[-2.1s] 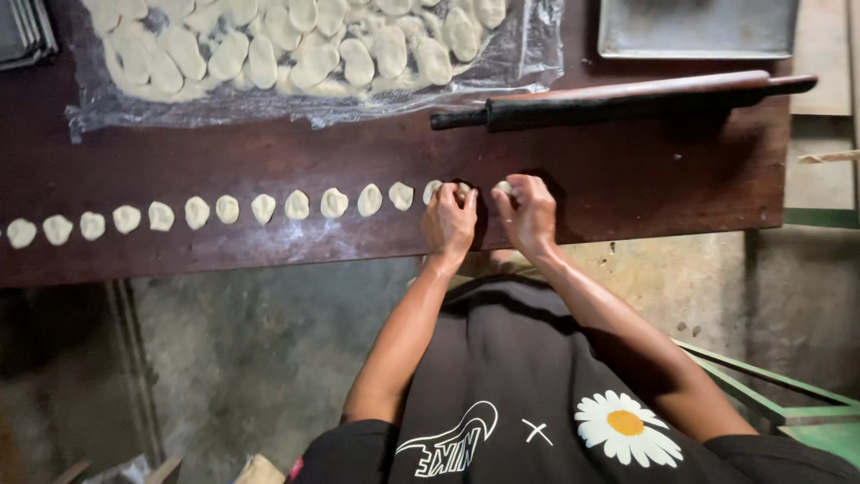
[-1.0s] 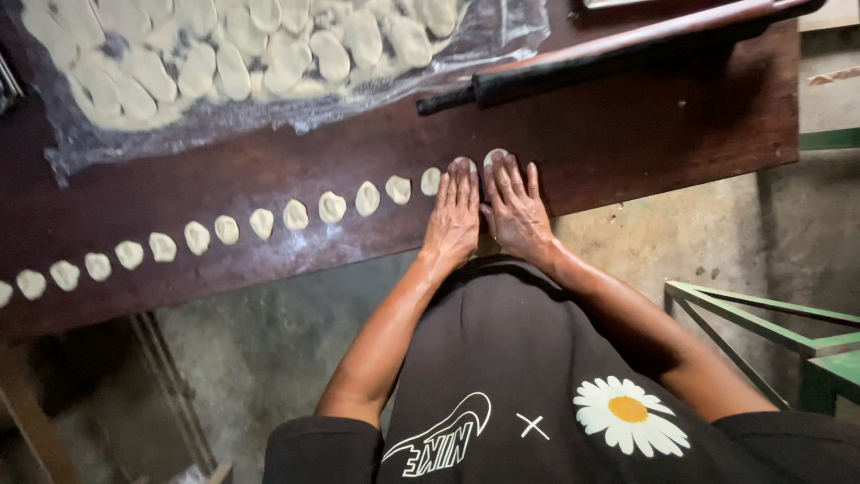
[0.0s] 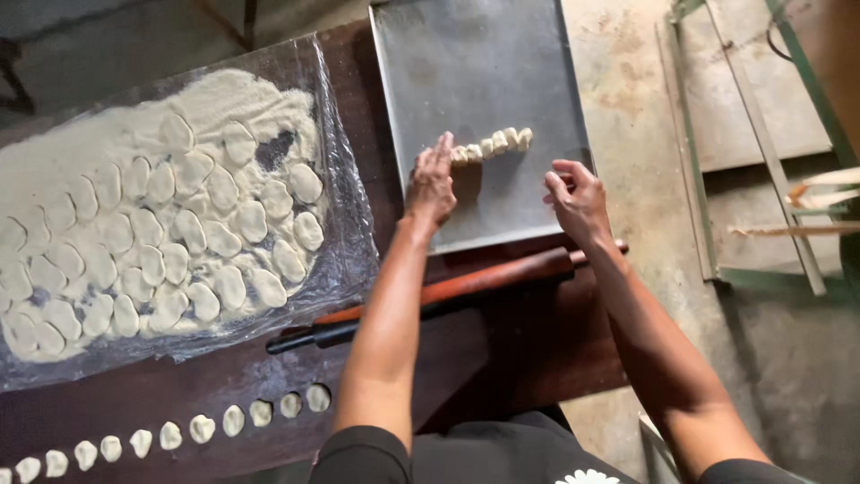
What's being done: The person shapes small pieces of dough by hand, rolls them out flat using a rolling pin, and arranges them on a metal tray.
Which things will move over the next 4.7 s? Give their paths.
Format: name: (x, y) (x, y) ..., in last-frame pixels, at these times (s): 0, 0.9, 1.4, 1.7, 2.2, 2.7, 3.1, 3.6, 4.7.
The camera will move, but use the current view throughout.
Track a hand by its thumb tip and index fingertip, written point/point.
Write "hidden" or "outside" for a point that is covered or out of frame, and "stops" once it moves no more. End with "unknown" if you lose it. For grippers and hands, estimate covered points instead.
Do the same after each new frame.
small dough piece: hidden (367, 406) (378, 370) (368, 383) (380, 368) (369, 384) stops
small dough piece: hidden (493, 316) (414, 365) (399, 380) (405, 369) (400, 377) stops
left hand: (445, 184)/(449, 135) (372, 405)/(363, 406) (390, 371)/(374, 373) (382, 400)/(356, 382) (403, 410)/(388, 378) (361, 404)/(360, 396) (368, 275)/(369, 270) (448, 174)/(439, 141) (446, 360)/(434, 358)
right hand: (549, 174)/(553, 166) (487, 321)/(491, 320) (401, 370)/(415, 360) (397, 398)/(411, 368) (389, 419)/(393, 379) (439, 370)/(435, 359) (526, 292)/(522, 287) (515, 158)/(499, 117) (471, 358)/(485, 355)

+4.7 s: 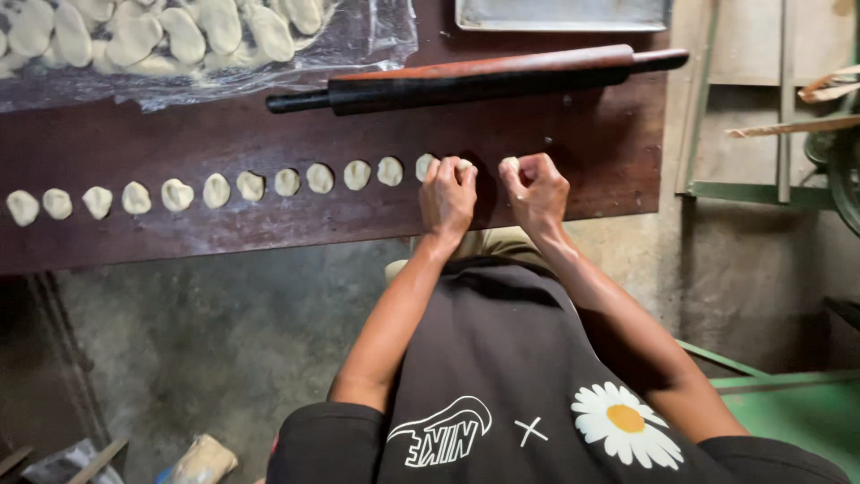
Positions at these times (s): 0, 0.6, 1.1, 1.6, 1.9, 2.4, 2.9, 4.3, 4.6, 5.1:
small dough piece: hidden hidden hidden hidden hidden hidden (485, 70) (537, 160) (532, 158) (537, 167)
small dough piece: hidden hidden hidden hidden hidden hidden (699, 18) (576, 159) (575, 159) (581, 166)
left hand: (474, 169)/(461, 166) (464, 189)/(444, 169) (474, 204)/(477, 170) (473, 198)/(482, 176) (500, 95)/(505, 80) outside (491, 69)/(481, 70) (549, 210)/(553, 168) (546, 208)/(548, 168) (524, 166)/(517, 152)
right hand: (504, 165)/(518, 166) (493, 182)/(517, 161) (471, 205)/(489, 166) (502, 181)/(499, 175) (593, 101)/(586, 102) outside outside (548, 199)/(571, 160) (549, 200)/(569, 159) (598, 24)/(605, 18)

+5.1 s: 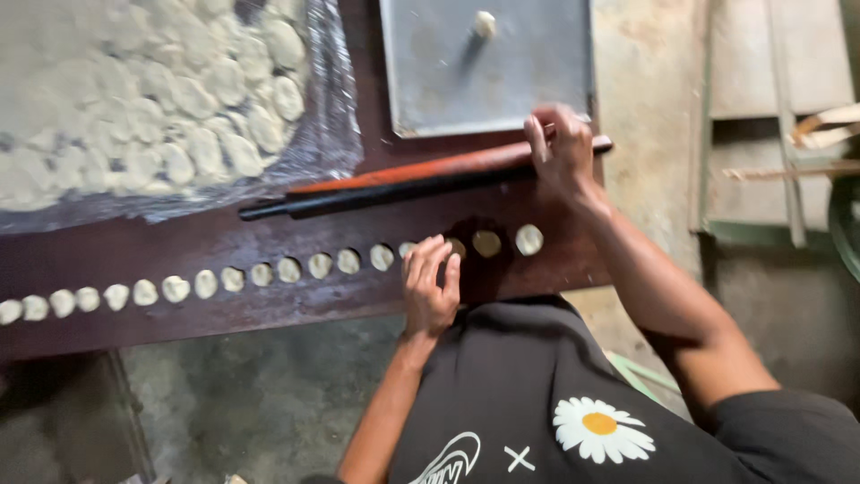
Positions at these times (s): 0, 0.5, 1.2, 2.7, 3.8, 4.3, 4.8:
long wooden rolling pin: (423, 180) (423, 180) (423, 180) (418, 180) hidden (142, 412) outside
small dough piece: (484, 24) (530, 125) (580, 232) (564, 247) hidden hidden hidden
left hand: (460, 258)/(452, 245) (399, 348)/(399, 344) (330, 387)/(330, 389) (400, 383)/(400, 384) (269, 312)/(258, 275) (91, 380)/(82, 378) outside
right hand: (525, 121)/(532, 115) (511, 15)/(516, 12) (574, 226)/(584, 223) (440, 197)/(413, 157) unknown

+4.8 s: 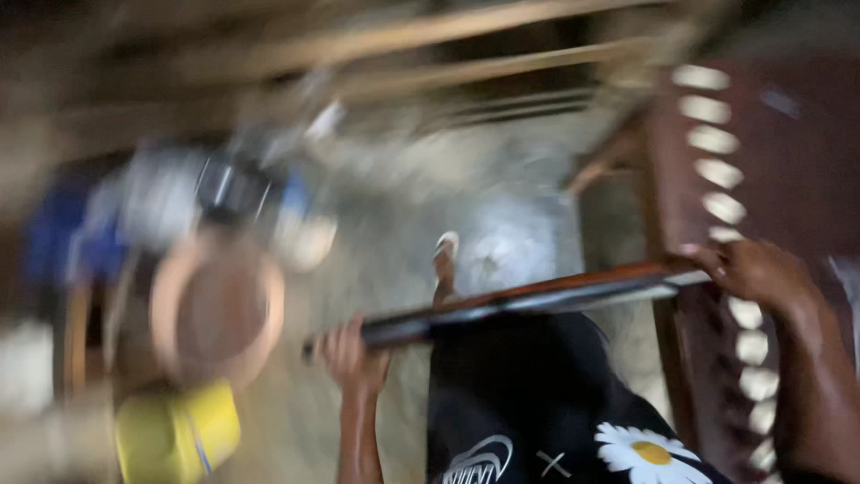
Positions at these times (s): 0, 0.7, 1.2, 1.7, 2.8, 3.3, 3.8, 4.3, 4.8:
long wooden rolling pin: (517, 307) (533, 265) (487, 190) (501, 175) (495, 145) (488, 142) (497, 96) (486, 184) (480, 188)
left hand: (391, 339)/(364, 316) (411, 301)/(385, 262) (388, 198)/(349, 165) (376, 137)/(357, 157) (378, 109)/(348, 144) (376, 86)/(355, 121) (366, 55)/(321, 82) (360, 172)/(343, 161) (349, 208)/(333, 168)
right hand: (686, 254)/(703, 262) (714, 214)/(726, 240) (667, 105)/(667, 117) (671, 74)/(672, 103) (673, 62)/(684, 82) (641, 101)/(651, 115) (657, 29)/(689, 75) (651, 153)/(670, 125) (646, 152)/(652, 174)

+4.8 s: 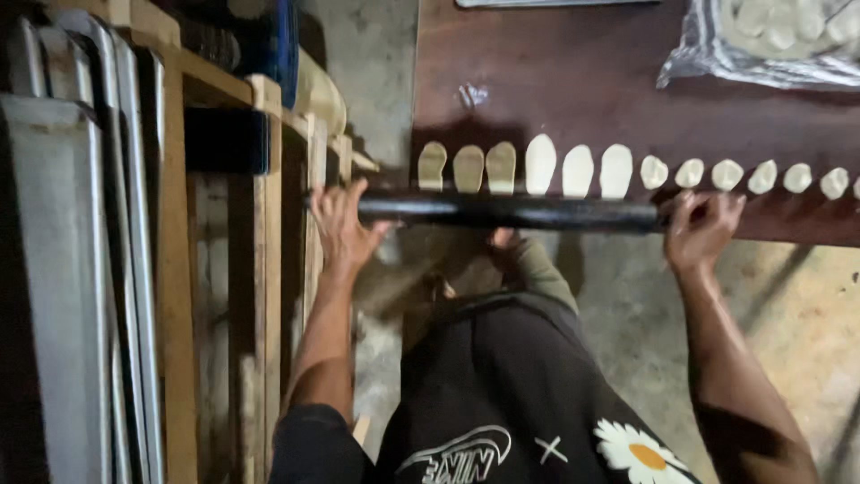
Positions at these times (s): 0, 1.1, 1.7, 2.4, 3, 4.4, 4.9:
long wooden rolling pin: (508, 211) (499, 212) (509, 186) (505, 204) (541, 210) (584, 223) (578, 203)
left hand: (388, 227)/(362, 180) (387, 215)/(358, 184) (402, 203)/(362, 158) (385, 172)/(363, 175) (433, 222)/(398, 176) (493, 229)/(459, 186) (483, 221)/(455, 174)
right hand: (690, 191)/(692, 212) (668, 191)/(664, 181) (696, 156)/(691, 181) (678, 170)/(666, 187) (727, 186)/(719, 215) (772, 219)/(752, 235) (734, 163)/(732, 193)

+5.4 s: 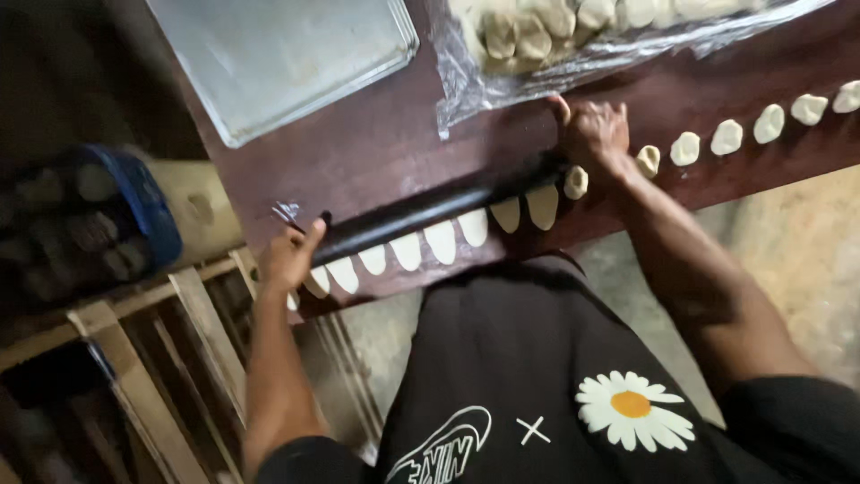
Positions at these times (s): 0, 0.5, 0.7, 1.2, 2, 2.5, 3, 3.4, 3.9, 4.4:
long wooden rolling pin: (433, 208) (446, 260) (472, 252) (516, 203) (510, 173) (515, 167) (508, 205) (516, 232) (507, 199) (511, 191)
left hand: (327, 223)/(312, 246) (365, 306)/(316, 279) (389, 297)/(339, 272) (417, 243)/(380, 228) (406, 190)/(385, 235) (401, 186)/(376, 222) (400, 210)/(376, 243) (426, 273)/(385, 238) (414, 241)/(372, 221) (383, 204)/(361, 226)
right hand: (574, 103)/(578, 121) (604, 185)/(606, 200) (650, 161)/(648, 180) (657, 109)/(667, 135) (596, 180)/(612, 159) (654, 99)/(665, 101) (655, 112)/(659, 112) (686, 166)/(683, 184) (675, 96)/(675, 118) (668, 66)/(656, 114)

